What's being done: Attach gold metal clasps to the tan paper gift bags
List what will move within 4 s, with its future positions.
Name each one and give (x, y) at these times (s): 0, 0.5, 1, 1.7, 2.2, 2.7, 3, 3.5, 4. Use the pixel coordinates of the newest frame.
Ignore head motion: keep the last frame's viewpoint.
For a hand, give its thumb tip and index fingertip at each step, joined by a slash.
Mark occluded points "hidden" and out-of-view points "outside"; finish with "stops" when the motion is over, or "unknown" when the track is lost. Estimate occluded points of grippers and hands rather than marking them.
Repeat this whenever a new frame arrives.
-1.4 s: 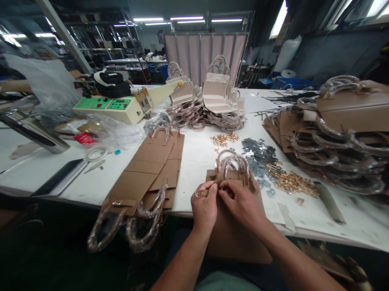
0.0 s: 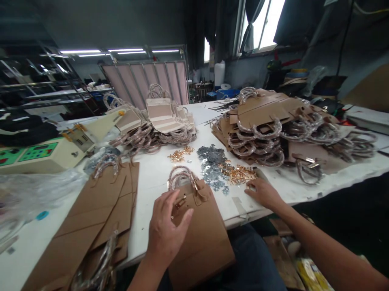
tan gift bag with strap and wrapped handles: (198, 231) (197, 232) (196, 235) (198, 235) (201, 241) stops
gold metal clasp: hidden (256, 191) (197, 221) (214, 197) (217, 209) (211, 205) stops
left hand: (186, 207)/(179, 191) (198, 197)/(205, 193) (201, 199)/(202, 203) (201, 207)/(198, 195) (202, 206)/(197, 201) (202, 205)/(199, 201) (202, 204)/(200, 204) (205, 206)/(201, 208) (205, 207)/(202, 214)
right hand: (247, 189)/(247, 186) (257, 192)/(257, 193) (197, 226)/(197, 230) (210, 197)/(213, 199) (213, 210)/(207, 203) (215, 210)/(210, 205) (214, 210)/(209, 205) (214, 210)/(209, 210) (212, 210)/(207, 200)

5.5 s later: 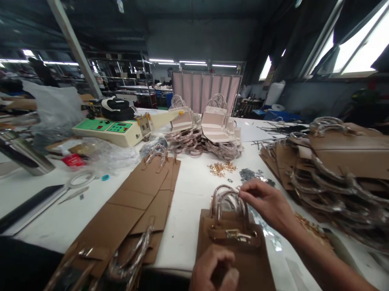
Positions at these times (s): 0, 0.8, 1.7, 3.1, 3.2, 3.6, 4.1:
right hand: (238, 194)/(239, 194) outside outside outside outside outside outside

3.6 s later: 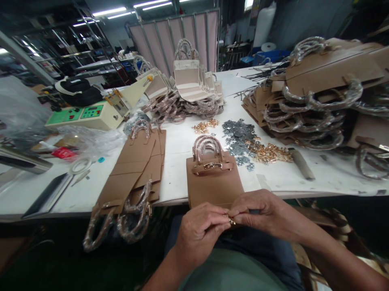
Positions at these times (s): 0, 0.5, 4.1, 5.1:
gold metal clasp: (232, 221) (231, 219) (204, 179) (223, 165)
left hand: (229, 225)/(232, 226) (229, 224)/(235, 226) (191, 197)/(183, 181) (201, 168)/(207, 164)
right hand: (234, 219)/(228, 225) (238, 220)/(233, 221) (204, 183)/(204, 182) (228, 168)/(222, 165)

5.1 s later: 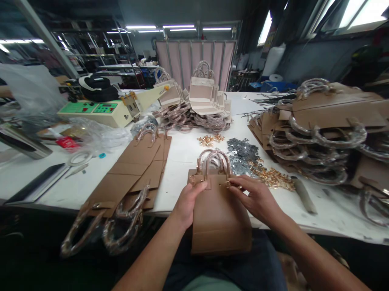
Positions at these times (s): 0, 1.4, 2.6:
gold metal clasp: (229, 184) (219, 181) (216, 183)
left hand: (207, 183)/(212, 180) (200, 178)/(212, 178) (199, 178)/(211, 177)
right hand: (233, 187)/(227, 183) (223, 184)/(217, 183) (218, 186)/(217, 186)

